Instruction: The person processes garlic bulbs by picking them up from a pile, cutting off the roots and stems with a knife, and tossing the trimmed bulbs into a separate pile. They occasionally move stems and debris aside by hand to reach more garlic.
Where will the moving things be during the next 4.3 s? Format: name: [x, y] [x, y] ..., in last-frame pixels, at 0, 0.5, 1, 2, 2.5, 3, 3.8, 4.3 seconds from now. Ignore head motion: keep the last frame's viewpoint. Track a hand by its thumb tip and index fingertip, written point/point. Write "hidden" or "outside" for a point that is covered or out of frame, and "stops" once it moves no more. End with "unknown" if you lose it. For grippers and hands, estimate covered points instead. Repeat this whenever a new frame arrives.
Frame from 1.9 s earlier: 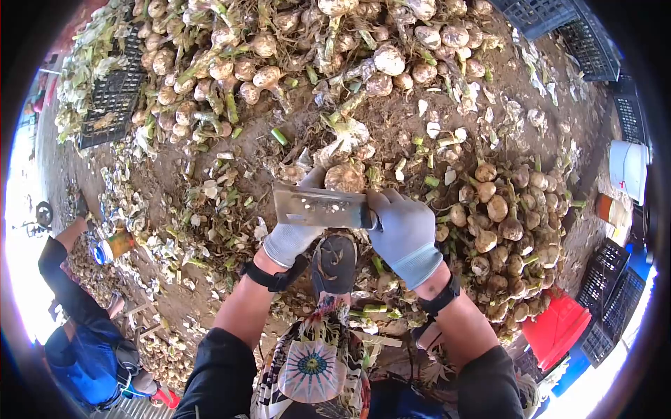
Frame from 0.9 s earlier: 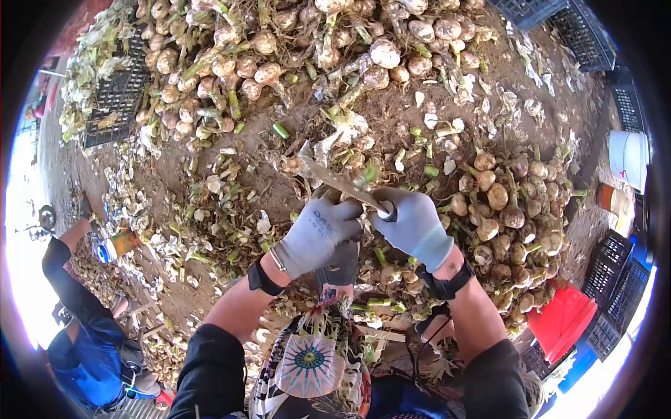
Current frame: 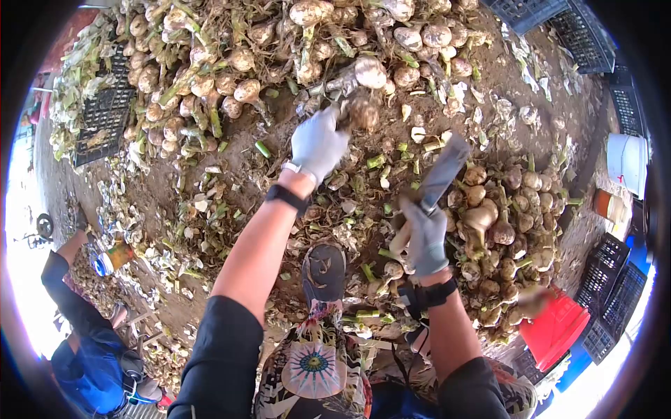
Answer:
broad-bladed knife: [442, 175] [398, 168] [337, 222] [420, 187] [430, 141] [335, 217] [378, 191] [395, 201]
garlic bulb: [362, 112] [348, 187] [338, 207] hidden hidden hidden hidden hidden
whitish garlic bulb: [369, 71] [369, 71] [369, 71] [369, 71] [360, 172] [346, 198] [352, 266] [457, 264]
left hand: [345, 130]/[337, 120] [358, 212]/[352, 170] [340, 243]/[336, 191] [388, 115]/[365, 75] [367, 200]/[361, 158] [345, 223]/[331, 171] [356, 272]/[362, 237] [444, 285]/[477, 273]
right hand: [402, 202]/[402, 198] [377, 202]/[382, 185] [377, 221]/[375, 209] [391, 223]/[390, 219] [380, 176]/[380, 169] [386, 224]/[380, 206] [378, 228]/[377, 215] [381, 236]/[384, 230]

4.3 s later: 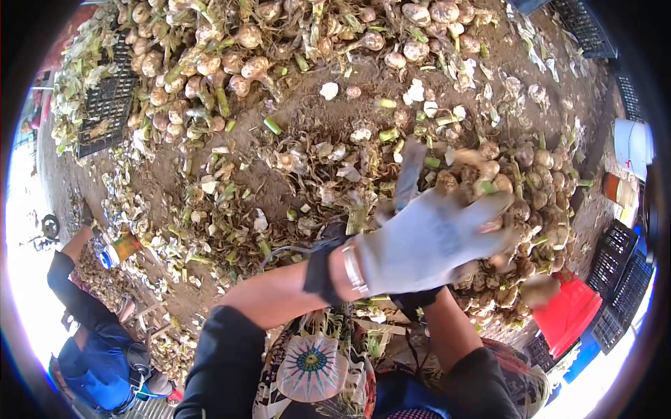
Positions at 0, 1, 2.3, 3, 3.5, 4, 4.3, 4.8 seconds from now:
broad-bladed knife: [409, 176] [355, 174] [381, 134] [357, 171] [386, 179] [414, 187] [423, 190] [399, 138]
garlic bulb: hidden hidden [320, 194] [327, 232] [329, 237] [400, 256] hidden hidden
garlic bulb: hidden hidden [252, 138] [252, 138] [252, 138] [252, 138] [252, 138] [294, 157]
left hand: [468, 255]/[502, 240] [206, 156]/[179, 144] [331, 216]/[332, 184] [343, 250]/[335, 205] [326, 214]/[329, 192] [410, 262]/[418, 239] [340, 164]/[307, 139] [290, 185]/[287, 160]
right hand: [397, 212]/[399, 207] [344, 211]/[349, 207] [346, 189]/[343, 174] [383, 209]/[387, 197] [349, 228]/[347, 213] [385, 241]/[390, 240] [400, 228]/[401, 226] [362, 185]/[363, 180]

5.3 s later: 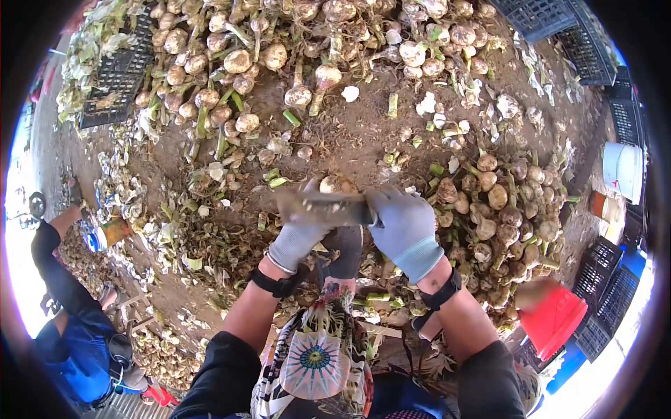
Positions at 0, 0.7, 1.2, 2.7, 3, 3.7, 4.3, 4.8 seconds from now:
broad-bladed knife: [327, 208] [388, 175] [380, 206] [327, 209] [333, 212] [385, 193] [426, 170] [401, 143]
garlic bulb: [338, 186] [362, 222] [437, 242] hidden hidden hidden hidden hidden
garlic bulb: [298, 97] [298, 97] [298, 97] [341, 185] [348, 187] [326, 188] hidden hidden
garlic bulb: [327, 75] [327, 75] [327, 75] [327, 75] [327, 75] [327, 75] [326, 79] [352, 179]
left hand: [345, 218]/[337, 182] [369, 256]/[360, 216] [408, 270]/[429, 264] [340, 218]/[322, 170] [324, 207]/[331, 172] [346, 227]/[356, 221] [326, 100]/[309, 90] [362, 204]/[358, 174]
right hand: [370, 217]/[369, 198] [396, 207]/[397, 197] [388, 233]/[389, 235] [377, 218]/[377, 210] [383, 214]/[383, 209] [393, 223]/[393, 217] [395, 204]/[395, 202] [373, 191]/[375, 171]

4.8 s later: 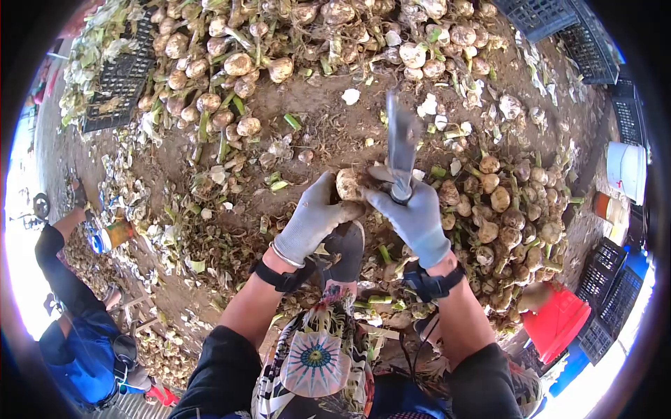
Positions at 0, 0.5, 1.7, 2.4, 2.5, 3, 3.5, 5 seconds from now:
broad-bladed knife: [401, 147] [336, 217] [395, 183] [321, 212] [320, 214] [391, 184] [362, 205] hidden
garlic bulb: [248, 127] [248, 127] [250, 126] [337, 188] [337, 188] [349, 216] hidden hidden
left hand: [361, 208]/[358, 177] [345, 228]/[339, 188] [246, 131]/[254, 111] [340, 217]/[328, 181] [339, 222]/[326, 184] [352, 235]/[353, 209] [407, 252]/[427, 244] [219, 114]/[201, 104]
right hand: [373, 195]/[375, 175] [383, 216]/[381, 207] [376, 223]/[377, 218] [366, 218]/[367, 209] [370, 221]/[368, 208] [384, 219]/[387, 208] [379, 246]/[373, 236] unknown

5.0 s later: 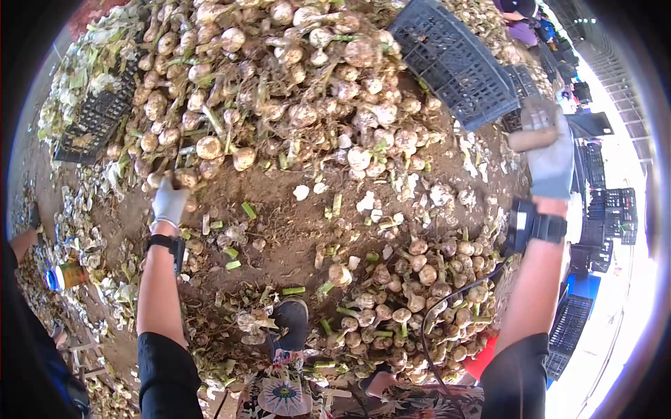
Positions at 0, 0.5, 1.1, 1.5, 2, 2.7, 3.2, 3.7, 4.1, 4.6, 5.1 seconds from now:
broad-bladed knife: [535, 124] [337, 232] [284, 294] [328, 267] [307, 285] [343, 238] [272, 286] [271, 290] [322, 268] [330, 268] [338, 268]
garlic bulb: [186, 178] [282, 272] [291, 280] [304, 302] hidden hidden hidden hidden hidden hidden hidden
garlic bulb: [212, 227] [212, 227] [212, 227] [212, 227] [212, 227] [266, 254] [282, 276] [282, 276] [289, 303] [264, 287] hidden
small garlic bulb: hidden [173, 201] [173, 201] [173, 201] [173, 201] [173, 201] [173, 201] [173, 201] [173, 201] [173, 201] [212, 236]
left hand: [184, 188]/[167, 172] [286, 288]/[280, 255] [291, 308]/[276, 266] [303, 319]/[304, 288] [340, 332]/[360, 327] [275, 253]/[262, 242] [286, 295]/[279, 267] [282, 298]/[271, 265] [302, 320]/[296, 282] [292, 311]/[298, 308] [183, 209]/[181, 187]
right hand: [551, 111]/[537, 100] [299, 270]/[299, 260] [318, 301]/[317, 290] [326, 293]/[327, 284] [330, 312]/[324, 310] [308, 270]/[308, 261] [308, 293]/[307, 284] [307, 301]/[307, 293] [332, 291]/[335, 285] [328, 308]/[332, 304] [326, 304]/[325, 302]

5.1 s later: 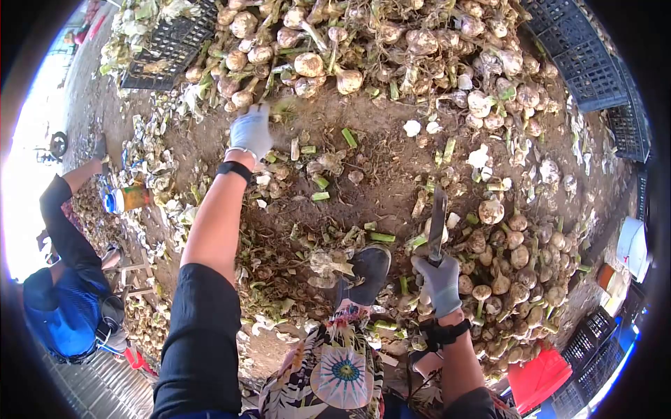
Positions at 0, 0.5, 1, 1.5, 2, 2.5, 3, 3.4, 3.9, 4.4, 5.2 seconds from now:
broad-bladed knife: [437, 223] [438, 185] [359, 246] [405, 219] [387, 246] [432, 225] [435, 188] [357, 232] [386, 214] [377, 242] [461, 222]
small garlic bulb: [303, 158] [370, 222] [374, 224] [378, 253] [340, 249] hidden hidden hidden hidden hidden hidden
small garlic bulb: hidden [240, 134] [240, 134] [240, 134] [240, 134] [286, 166] [362, 222] [365, 223] [371, 248] [346, 257] hidden
left hand: [270, 130]/[271, 106] [368, 230]/[368, 204] [374, 250]/[376, 219] [379, 267]/[385, 238] [363, 241]/[375, 245] [249, 138]/[255, 119] [366, 230]/[361, 198] [369, 247]/[367, 217] [373, 265]/[374, 224] [328, 211]/[342, 234] [351, 190]/[349, 175]
right hand: [414, 261]/[414, 258] [388, 221]/[388, 210] [402, 254]/[403, 242] [425, 245]/[425, 238] [375, 274]/[379, 269] [403, 258]/[403, 254] [382, 226]/[384, 214] [393, 252]/[396, 238] [416, 250]/[419, 241] [371, 276]/[374, 274] [427, 244]/[428, 236]

